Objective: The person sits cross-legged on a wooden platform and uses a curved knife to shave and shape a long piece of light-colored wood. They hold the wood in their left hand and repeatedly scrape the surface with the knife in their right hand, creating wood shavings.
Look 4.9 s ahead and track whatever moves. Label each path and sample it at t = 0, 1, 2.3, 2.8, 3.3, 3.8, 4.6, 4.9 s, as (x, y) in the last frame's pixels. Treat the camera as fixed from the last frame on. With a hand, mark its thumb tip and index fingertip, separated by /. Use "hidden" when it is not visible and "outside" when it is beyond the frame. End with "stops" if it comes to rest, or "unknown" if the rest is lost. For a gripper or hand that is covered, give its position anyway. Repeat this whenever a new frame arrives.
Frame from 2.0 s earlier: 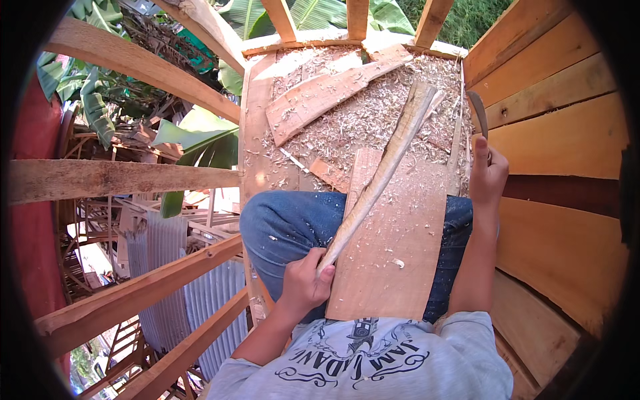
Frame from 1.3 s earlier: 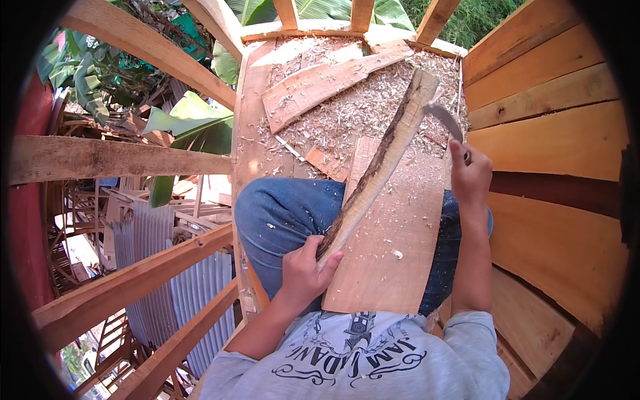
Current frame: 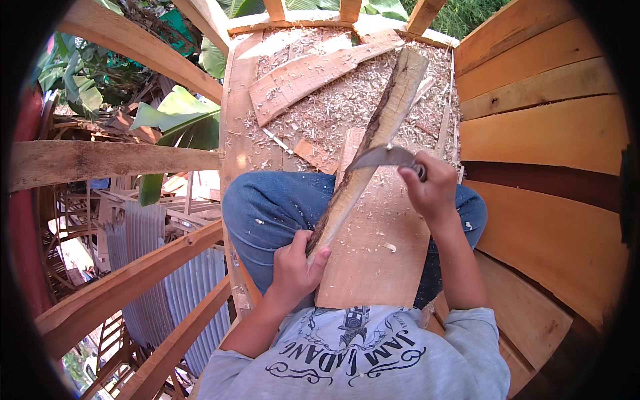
long light-colored wooden stick: (372, 152) (375, 152) (349, 150) (364, 166) (385, 187) (389, 191) (395, 198) (396, 198)
curved knife with wooden handle: (395, 157) (381, 169) (468, 128) (459, 114) (471, 119) (474, 180) (477, 189) (461, 201)
left hand: (331, 250)/(315, 240) (331, 248)/(317, 239) (324, 245)/(309, 241) (320, 246)/(313, 245) (328, 251)/(328, 242) (325, 258)/(320, 253) stops
right hand: (384, 180)/(417, 180) (380, 182)/(398, 181) (458, 129)/(450, 147) (445, 135)/(450, 134) (470, 137)/(467, 126) (466, 212)/(474, 190) (454, 236)/(462, 209) (453, 242)/(461, 213)

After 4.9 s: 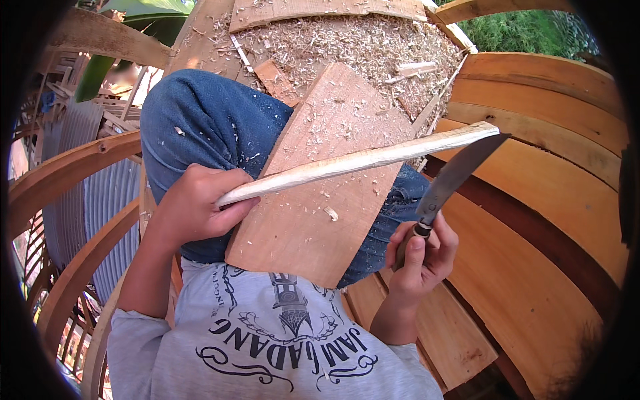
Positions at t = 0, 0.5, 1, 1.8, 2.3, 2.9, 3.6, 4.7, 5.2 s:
curved knife with wooden handle: (438, 195) (381, 184) (439, 193) (422, 186) (388, 186) (372, 185) (369, 183) (362, 185) (413, 179)
right hand: (413, 237)/(433, 209) (372, 234)/(385, 203) (417, 234)/(436, 204) (407, 229)/(423, 197) (390, 232)/(402, 201) (378, 235)/(388, 202) (370, 233)/(375, 201) (375, 233)/(383, 201) (391, 224)/(404, 192)

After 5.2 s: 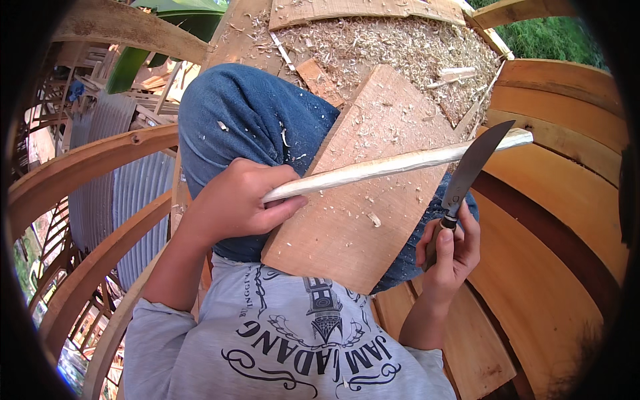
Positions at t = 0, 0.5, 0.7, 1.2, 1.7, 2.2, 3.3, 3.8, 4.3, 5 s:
curved knife with wooden handle: (459, 188) (480, 195) (385, 196) (429, 191) (485, 200) (429, 190) (492, 194) (428, 191) (452, 189) (493, 197)
right hand: (434, 233)/(449, 201) (452, 239)/(469, 206) (400, 244)/(410, 213) (413, 238)/(431, 206) (453, 236)/(466, 201) (422, 245)/(430, 209) (460, 232)/(472, 197) (428, 244)/(429, 210) (453, 231)/(462, 199) (451, 233)/(464, 198)

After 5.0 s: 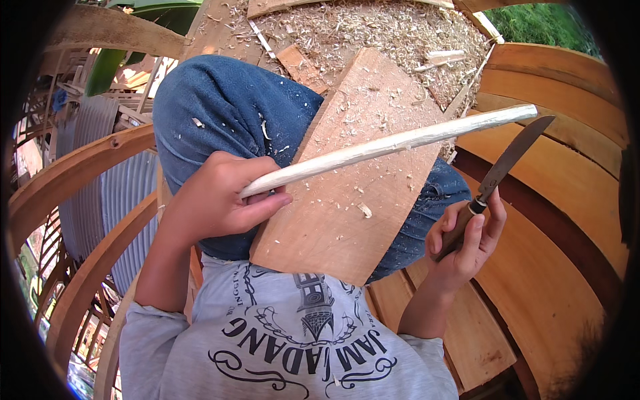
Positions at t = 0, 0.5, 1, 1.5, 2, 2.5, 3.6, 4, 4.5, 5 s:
long light-colored wooden stick: (390, 145) (386, 145) (378, 144) (387, 141) (387, 141) (393, 141) (388, 139) (386, 141) (385, 143) (385, 116)
curved knife with wooden handle: (490, 184) (403, 171) (389, 169) (427, 167) (472, 180) (382, 183) (353, 191) (456, 186) (323, 202) (445, 189)
left hand: (282, 201)/(275, 193) (280, 200)/(272, 194) (284, 198)/(275, 190) (285, 197)/(276, 190) (287, 198)/(277, 187) (282, 198)/(276, 187) (282, 199)/(276, 189) (284, 197)/(278, 189) (282, 199)/(275, 189) (309, 189)/(312, 200)
right hand: (446, 223)/(459, 186) (419, 225)/(426, 189) (411, 221)/(418, 185) (408, 223)/(416, 190) (427, 227)/(438, 192) (407, 228)/(411, 193) (366, 242)/(367, 210) (442, 226)/(454, 191) (362, 240)/(364, 204) (414, 226)/(421, 199)

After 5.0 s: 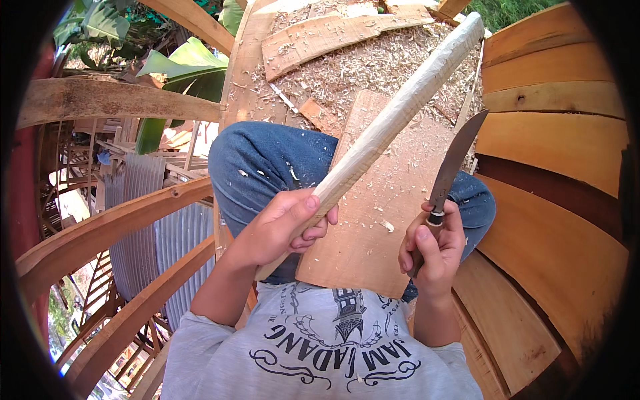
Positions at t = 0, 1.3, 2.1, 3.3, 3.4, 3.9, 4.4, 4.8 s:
long light-colored wooden stick: (372, 143) (449, 133) (440, 137) (428, 135) (428, 139) (320, 96) (317, 173) (357, 205)
curved knife with wooden handle: (441, 189) (397, 216) (401, 206) (372, 238) (395, 205) (419, 222) (491, 231) (517, 220)
left hand: (324, 206)/(332, 217) (377, 249)/(370, 261) (379, 261)/(378, 260) (366, 264)/(365, 259) (367, 270)/(366, 265) (376, 208)/(381, 200) (402, 261)/(403, 236) (306, 231)/(310, 173)
right hand: (419, 227)/(423, 203) (404, 237)/(418, 234) (404, 211)/(438, 215) (370, 253)/(403, 241) (397, 216)/(427, 213) (419, 236)/(398, 245) (450, 228)/(428, 234) (480, 229)/(467, 243)

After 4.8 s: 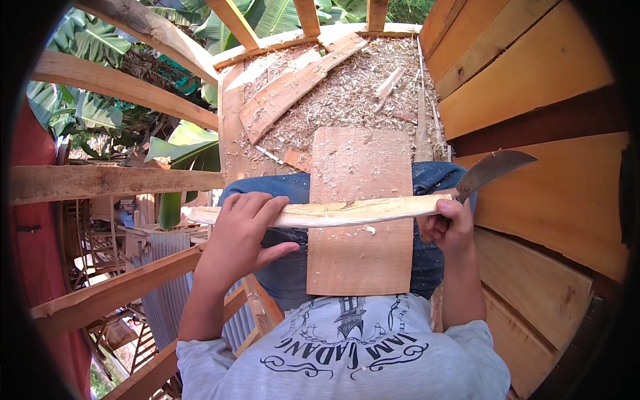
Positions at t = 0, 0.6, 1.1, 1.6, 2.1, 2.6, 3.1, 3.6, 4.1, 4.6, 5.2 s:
long light-colored wooden stick: (322, 215) (362, 184) (369, 192) (380, 201) (368, 193) (365, 197) (366, 192) (364, 188) (371, 194) (372, 196) (369, 191)
curved knife with wooden handle: (475, 178) (373, 214) (455, 162) (385, 221) (392, 177) (392, 177) (352, 237) (345, 241) (357, 226) (397, 172) (339, 251)
left hand: (294, 246)/(283, 202) (334, 260)/(316, 255) (327, 275)/(333, 269) (326, 286)/(335, 287) (330, 271)/(333, 277) (330, 276)/(326, 281) (330, 276)/(334, 268) (331, 275)/(329, 272) (335, 275)/(333, 273) (333, 274)/(337, 272) (328, 269)/(332, 274)
right hand: (440, 201)/(436, 218) (374, 224)/(412, 225) (448, 175)/(461, 192) (385, 233)/(430, 228) (393, 195)/(429, 200) (387, 191)/(408, 195) (365, 225)/(394, 212) (366, 219)/(387, 209) (365, 230)/(390, 214) (385, 191)/(392, 191) (370, 215)/(389, 210)

